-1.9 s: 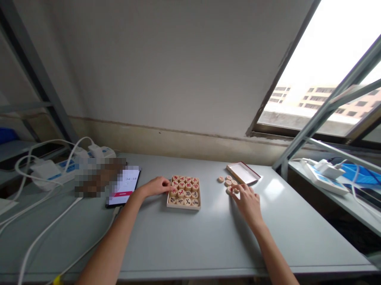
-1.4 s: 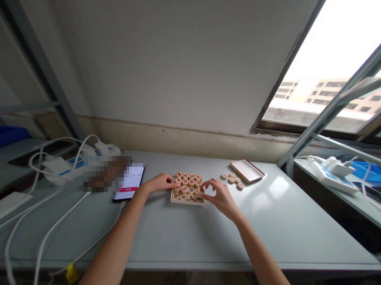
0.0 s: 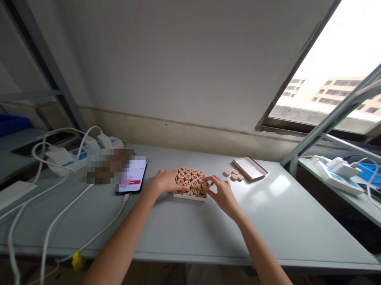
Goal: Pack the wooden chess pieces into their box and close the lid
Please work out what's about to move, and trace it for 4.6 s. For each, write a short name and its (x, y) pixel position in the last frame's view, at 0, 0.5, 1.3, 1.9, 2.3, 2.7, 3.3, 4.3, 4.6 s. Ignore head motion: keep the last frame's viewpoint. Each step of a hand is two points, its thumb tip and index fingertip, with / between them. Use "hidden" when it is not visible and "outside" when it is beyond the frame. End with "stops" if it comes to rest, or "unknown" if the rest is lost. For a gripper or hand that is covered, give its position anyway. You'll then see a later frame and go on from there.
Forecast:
chess box tray: (190, 185) (190, 185) (190, 185) (190, 185) (190, 185) (190, 185) (190, 185) (196, 176) (197, 174)
round wooden chess piece: (205, 184) (201, 184) (207, 174) stops
round wooden chess piece: (227, 173) (227, 173) (221, 174) (216, 175) (178, 190) (178, 190) (180, 190) (187, 178) (187, 178)
round wooden chess piece: (234, 177) (234, 177) (234, 177) (234, 177) (234, 177) (234, 177) (234, 177) (233, 180) (203, 176)
left hand: (189, 188)/(179, 181) (188, 188)/(180, 180) (189, 189)/(180, 181) (180, 189)/(171, 191) (178, 184)/(172, 191) (180, 183)/(171, 191) (179, 185)/(171, 192) (181, 177)/(179, 185) (184, 175)/(181, 183)
right hand: (205, 188)/(203, 183) (201, 187)/(199, 182) (206, 180)/(205, 174) (214, 177)/(215, 175) (180, 192)/(177, 187) (181, 191)/(177, 188) (186, 190)/(183, 190) (231, 178)/(232, 178) (203, 176)/(205, 174)

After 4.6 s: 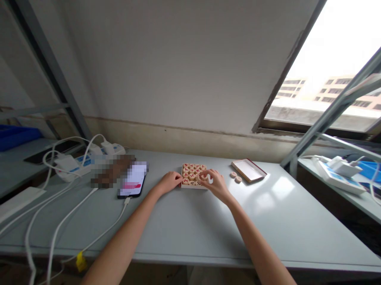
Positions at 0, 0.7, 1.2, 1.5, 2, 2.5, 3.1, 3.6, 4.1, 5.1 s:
printed box lid: (249, 170) (249, 170) (249, 170) (249, 170) (249, 170) (249, 170) (249, 170) (249, 170) (239, 172) (195, 176)
round wooden chess piece: (201, 178) (193, 182) stops
round wooden chess piece: (233, 174) (232, 177) (211, 177) (201, 181) stops
round wooden chess piece: (238, 179) (238, 179) (238, 179) (238, 179) (238, 179) (237, 180) (205, 182) stops
left hand: (183, 178)/(180, 186) (183, 179)/(179, 186) (183, 179)/(179, 187) (183, 179)/(180, 186) (183, 179)/(180, 187) (183, 179)/(179, 187) (184, 179)/(179, 187) (183, 179)/(179, 187) (181, 176)/(178, 185) (187, 171)/(183, 161)
right hand: (201, 179)/(202, 177) (228, 175)/(228, 169) (212, 178)/(211, 175) (201, 185)/(198, 180) (201, 183)/(200, 184) (234, 179)/(233, 176) (206, 184)/(204, 181) (219, 177)/(217, 172) (244, 171)/(240, 172) (199, 162)/(199, 162)

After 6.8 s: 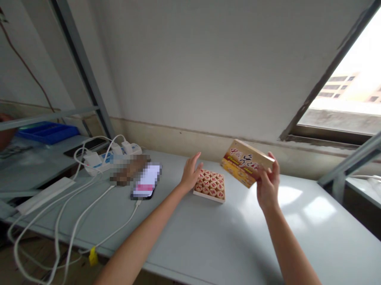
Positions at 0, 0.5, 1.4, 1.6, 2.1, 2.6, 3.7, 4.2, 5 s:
printed box lid: (246, 164) (277, 188) (274, 184) stops
round wooden chess piece: (220, 195) (220, 195) (220, 195) (220, 195) (220, 195) (220, 195) (223, 194) (224, 195) (245, 195)
round wooden chess piece: (220, 177) (220, 177) (221, 177) (229, 174) (230, 176) stops
round wooden chess piece: (220, 182) (220, 182) (220, 182) (220, 182) (224, 182) (236, 185) hidden hidden (240, 178)
left hand: (200, 163)/(201, 154) (197, 168)/(201, 169) stops
right hand: (258, 166)/(268, 153) (261, 183)/(254, 172) (223, 176)/(223, 175) (230, 174)/(230, 173) (222, 183)/(222, 181) (236, 184)/(239, 184) (225, 191)/(223, 189) (225, 196)/(225, 193) (241, 196)/(242, 190)

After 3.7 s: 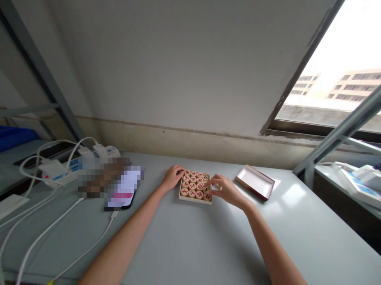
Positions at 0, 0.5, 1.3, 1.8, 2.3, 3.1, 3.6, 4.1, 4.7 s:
round wooden chess piece: (208, 194) (209, 195) (230, 192) hidden hidden (241, 192) stops
round wooden chess piece: (216, 177) (216, 177) (216, 177) (214, 175) (224, 173) (230, 175) stops
round wooden chess piece: (200, 176) (200, 176) (200, 176) (200, 176) (200, 176) (199, 175) (224, 178) stops
round wooden chess piece: (200, 181) (200, 181) (200, 181) (200, 181) (200, 181) (200, 181) (200, 181) (200, 181) (225, 181)
right hand: (210, 190)/(208, 188) (210, 196)/(210, 193) (226, 194)/(227, 187) (214, 187)/(212, 172) (228, 178)/(221, 173) (203, 178)/(196, 175) (223, 176)/(221, 170) (202, 185)/(195, 180) (224, 184)/(219, 179)

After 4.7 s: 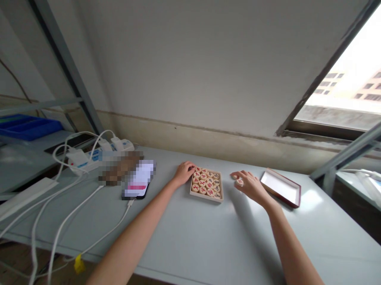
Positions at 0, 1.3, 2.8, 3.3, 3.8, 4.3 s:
round wooden chess piece: (204, 172) (204, 172) (221, 171) (225, 173) (229, 174) hidden
round wooden chess piece: (204, 177) (204, 177) (204, 177) (202, 176) (203, 176) (228, 177)
right hand: (236, 183)/(230, 177) (214, 192)/(213, 188) (221, 171)/(221, 170) (206, 179)/(202, 173) (204, 179)/(200, 173) (228, 179)/(225, 173)

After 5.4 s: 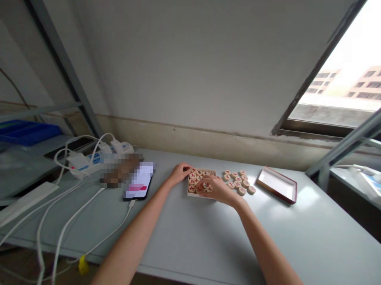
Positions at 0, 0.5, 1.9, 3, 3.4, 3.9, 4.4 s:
round wooden chess piece: (199, 188) (216, 188) hidden hidden hidden hidden hidden
round wooden chess piece: (193, 172) (193, 172) (194, 175) (227, 175) (227, 175) (227, 175) hidden
round wooden chess piece: (192, 177) (192, 177) hidden (194, 182) (228, 181) (231, 182) (231, 182)
round wooden chess piece: (192, 182) (192, 182) (192, 182) (192, 182) (192, 182) (191, 188) (219, 183)
right hand: (201, 193)/(198, 189) (214, 188)/(213, 186) (197, 177)/(190, 173) (198, 184)/(192, 180) (227, 180)/(226, 179) (197, 193)/(190, 188) (222, 184)/(219, 183)

